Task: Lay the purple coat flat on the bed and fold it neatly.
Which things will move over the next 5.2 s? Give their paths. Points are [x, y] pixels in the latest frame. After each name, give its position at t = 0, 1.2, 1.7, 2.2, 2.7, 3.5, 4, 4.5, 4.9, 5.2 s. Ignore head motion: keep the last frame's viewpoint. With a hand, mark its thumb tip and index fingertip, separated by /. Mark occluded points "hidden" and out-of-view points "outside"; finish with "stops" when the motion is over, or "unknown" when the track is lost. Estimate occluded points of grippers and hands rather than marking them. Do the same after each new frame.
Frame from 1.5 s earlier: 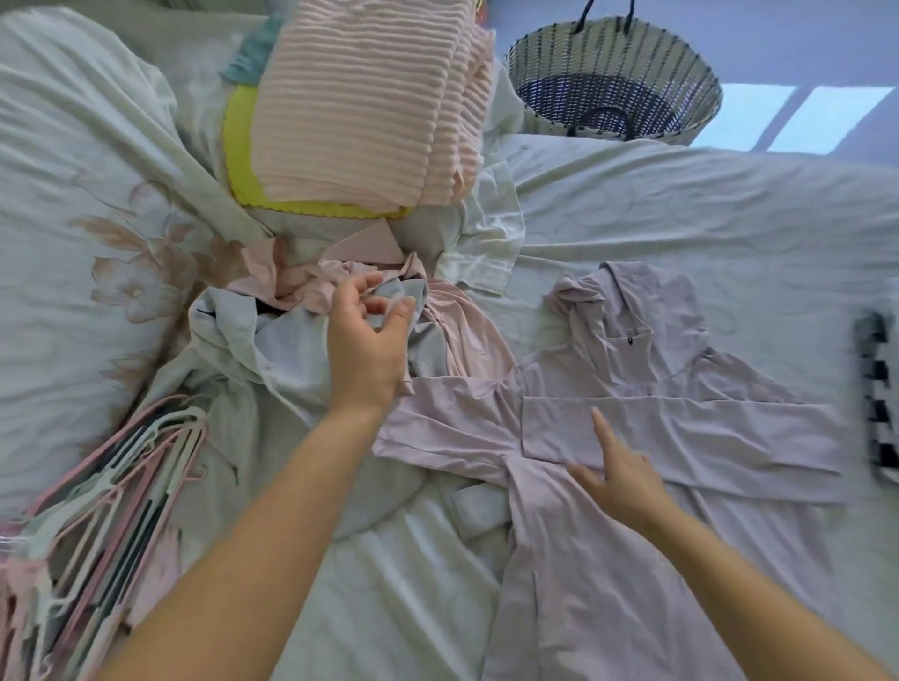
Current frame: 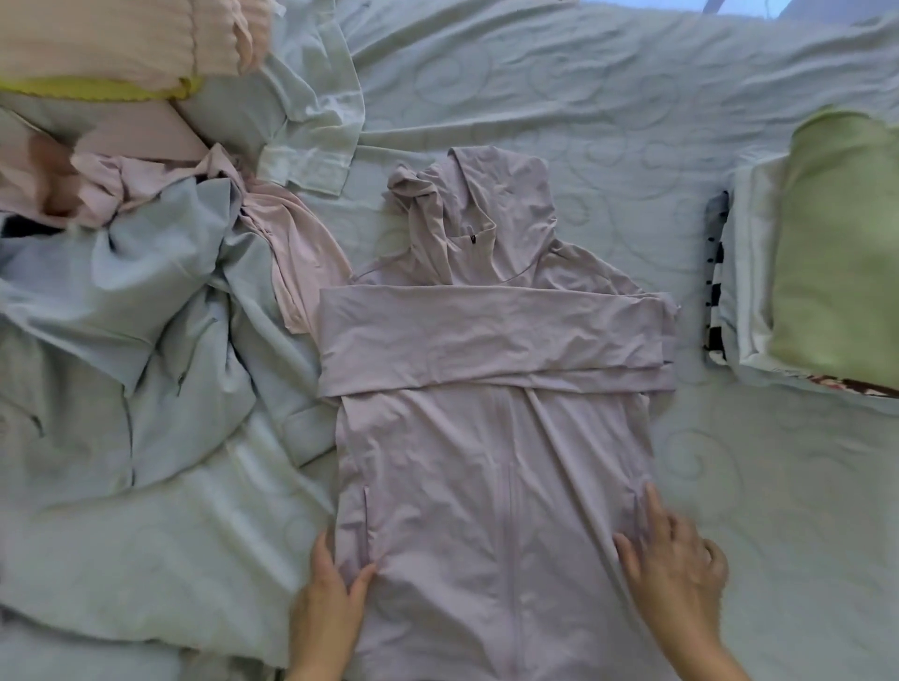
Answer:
purple hooded coat: [499, 435] [465, 362] [483, 334] [495, 354] [489, 347] [501, 357] [491, 355] [487, 329] [492, 357] [489, 388]
left hand: [376, 565]/[327, 527] [401, 168]/[382, 188] [392, 166]/[387, 128] [467, 265]/[447, 215] [426, 176]/[419, 183] [465, 142]/[455, 161] [429, 182]/[418, 162] [403, 237]/[418, 231] [431, 310]/[436, 275] [478, 375]/[471, 316]
right hand: [618, 544]/[645, 498] [459, 169]/[476, 157] [592, 164]/[592, 160] [535, 236]/[539, 205] [525, 151]/[526, 156] [573, 169]/[578, 176] [562, 168]/[571, 163] [587, 252]/[587, 245] [552, 307]/[559, 285] [499, 373]/[496, 314]

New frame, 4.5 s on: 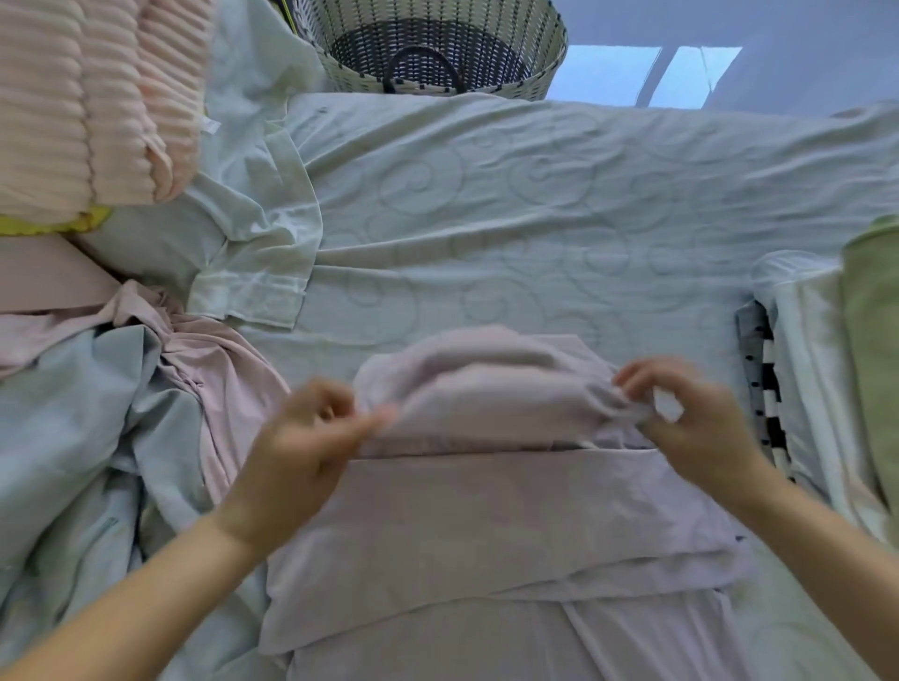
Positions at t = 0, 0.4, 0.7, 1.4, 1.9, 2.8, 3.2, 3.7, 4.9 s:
purple hooded coat: [503, 541] [512, 574] [504, 583] [510, 574] [523, 562] outside outside outside outside
left hand: [374, 412]/[395, 399] [418, 504]/[422, 451] [487, 566]/[468, 469] [377, 383]/[374, 387] [380, 367]/[423, 335] outside outside outside [304, 615]/[287, 562]
right hand: [617, 401]/[622, 401] [586, 488]/[587, 445] [516, 561]/[501, 470] [587, 389]/[604, 391] [637, 381]/[620, 315] outside outside outside outside/[598, 581]

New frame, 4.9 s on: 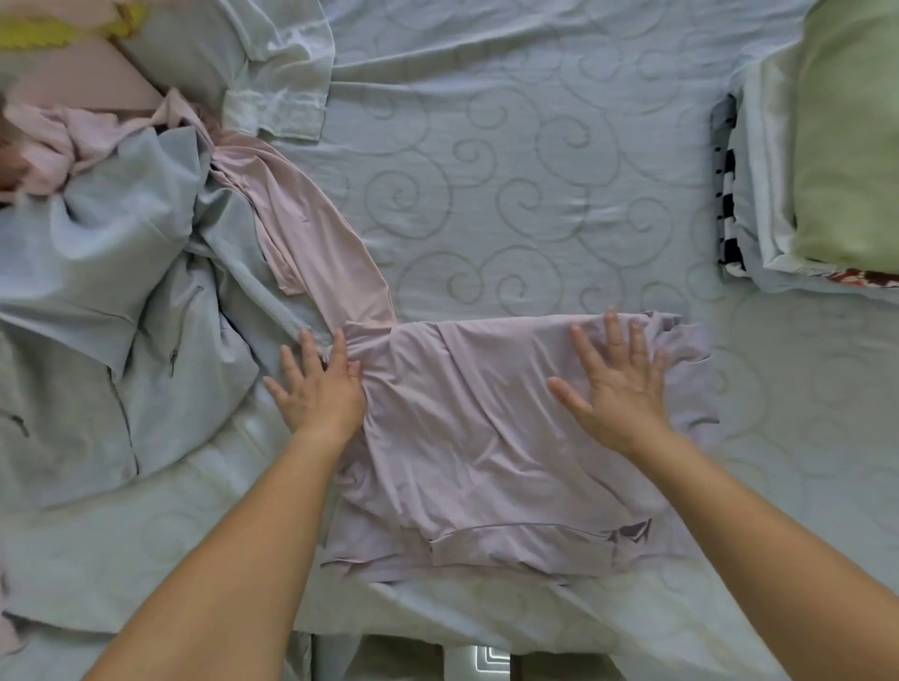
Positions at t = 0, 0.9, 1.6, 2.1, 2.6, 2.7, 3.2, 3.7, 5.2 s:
purple hooded coat: [520, 442] [564, 432] [787, 443] [783, 452] [734, 438] [724, 442] outside hidden hidden
left hand: [355, 358]/[337, 328] [419, 428]/[364, 383] [649, 414]/[662, 338] [645, 407]/[663, 346] [580, 442]/[524, 381] [571, 456]/[538, 388] [692, 349]/[703, 239] outside [675, 292]/[568, 201]
right hand: [555, 377]/[576, 318] [484, 436]/[503, 386] [658, 424]/[662, 414] [662, 467]/[726, 433] [649, 442]/[696, 386] [643, 443]/[675, 382] [796, 339]/[807, 262] outside [769, 191]/[736, 133]

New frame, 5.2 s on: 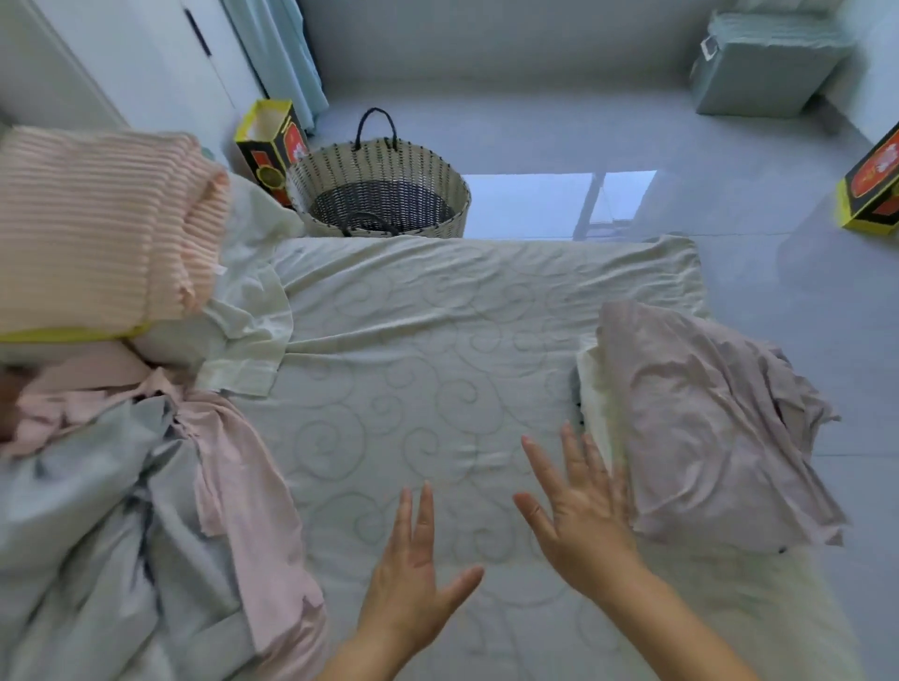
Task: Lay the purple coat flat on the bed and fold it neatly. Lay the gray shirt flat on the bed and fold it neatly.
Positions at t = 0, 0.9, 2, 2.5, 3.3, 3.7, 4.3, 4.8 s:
gray jacket-style shirt: [112, 541] [112, 541] outside outside hidden hidden hidden outside
left hand: [486, 574]/[417, 478] outside outside unknown
right hand: [530, 498]/[531, 432] [27, 631]/[129, 539] outside outside unknown

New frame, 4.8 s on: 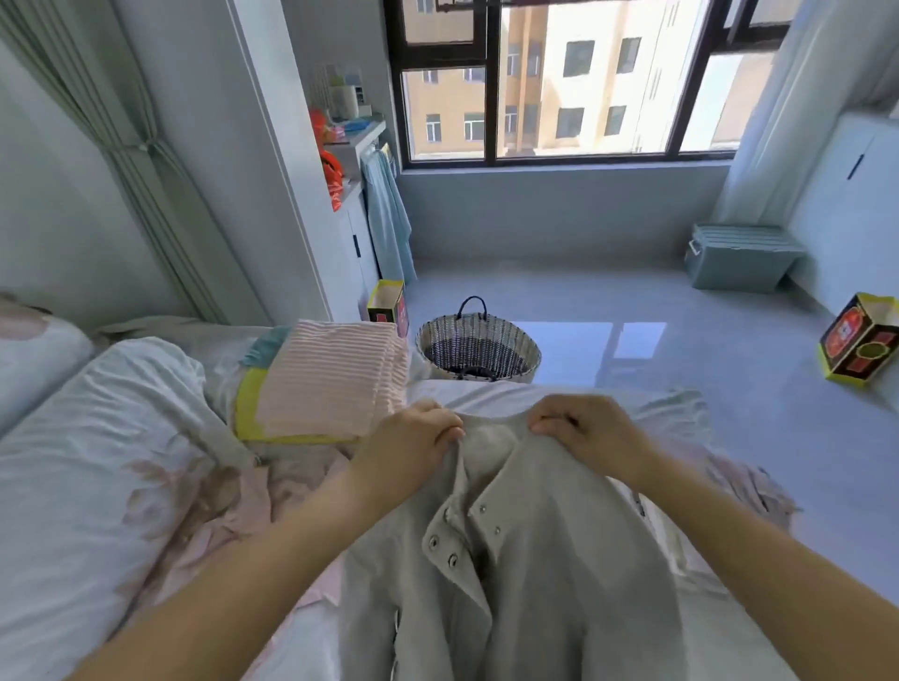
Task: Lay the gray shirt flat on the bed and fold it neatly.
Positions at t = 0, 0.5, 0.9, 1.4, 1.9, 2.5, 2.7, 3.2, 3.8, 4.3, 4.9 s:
gray jacket-style shirt: [506, 576] [480, 582] [480, 582] [480, 581] [469, 570] [485, 579] [481, 575] [482, 573] [516, 612] stops
left hand: [459, 427]/[457, 428] [403, 557]/[398, 521] [393, 655]/[376, 609] [377, 662]/[378, 664] [293, 516]/[297, 505] outside outside/[413, 675] outside/[406, 667] outside outside outside
right hand: [537, 420]/[528, 432] [537, 580]/[542, 545] outside outside outside/[429, 680] outside outside outside outside outside outside

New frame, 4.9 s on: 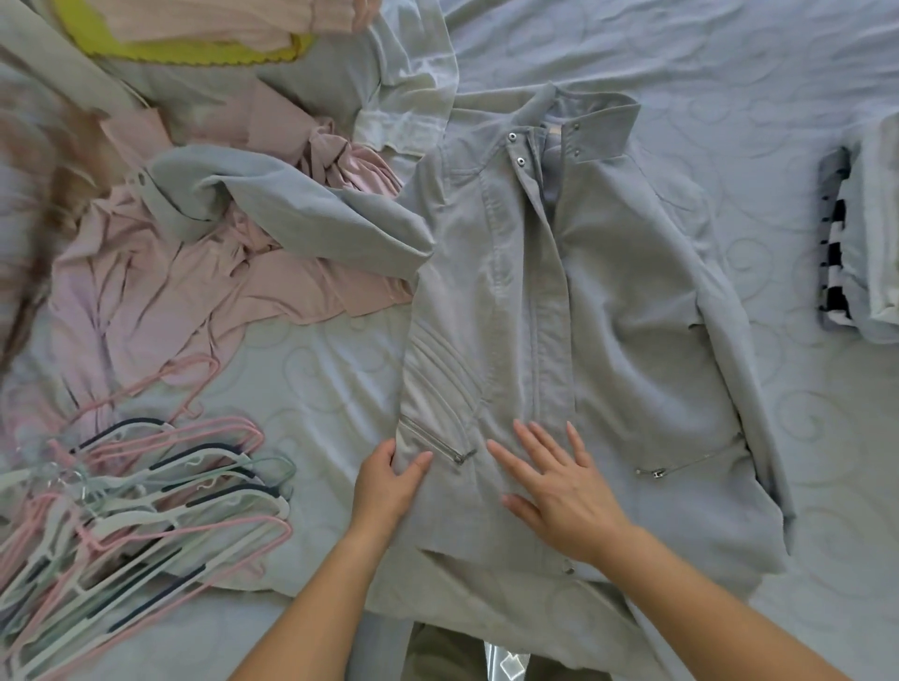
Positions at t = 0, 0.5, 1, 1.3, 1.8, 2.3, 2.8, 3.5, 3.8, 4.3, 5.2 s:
gray jacket-style shirt: [576, 351] [558, 347] [548, 342] [547, 342] [535, 354] [539, 361] [552, 374] [561, 356] [568, 370] [565, 357] [570, 290]
left hand: [430, 452]/[419, 453] [422, 471]/[413, 455] [436, 521]/[426, 486] [415, 502]/[421, 477] [341, 557]/[346, 520] [491, 480]/[484, 428] [627, 501]/[622, 437] [595, 466]/[587, 415] [515, 415]/[492, 369] [474, 281]/[455, 240] [455, 136]/[437, 138]
right hand: [504, 481]/[502, 446] [419, 419]/[389, 413] [458, 385]/[449, 382] [447, 410]/[423, 375] [485, 439]/[478, 381] [702, 477]/[733, 438] [768, 472]/[803, 421] [694, 523]/[718, 468] [717, 523]/[750, 479] [673, 344]/[692, 301] [676, 164]/[707, 107]

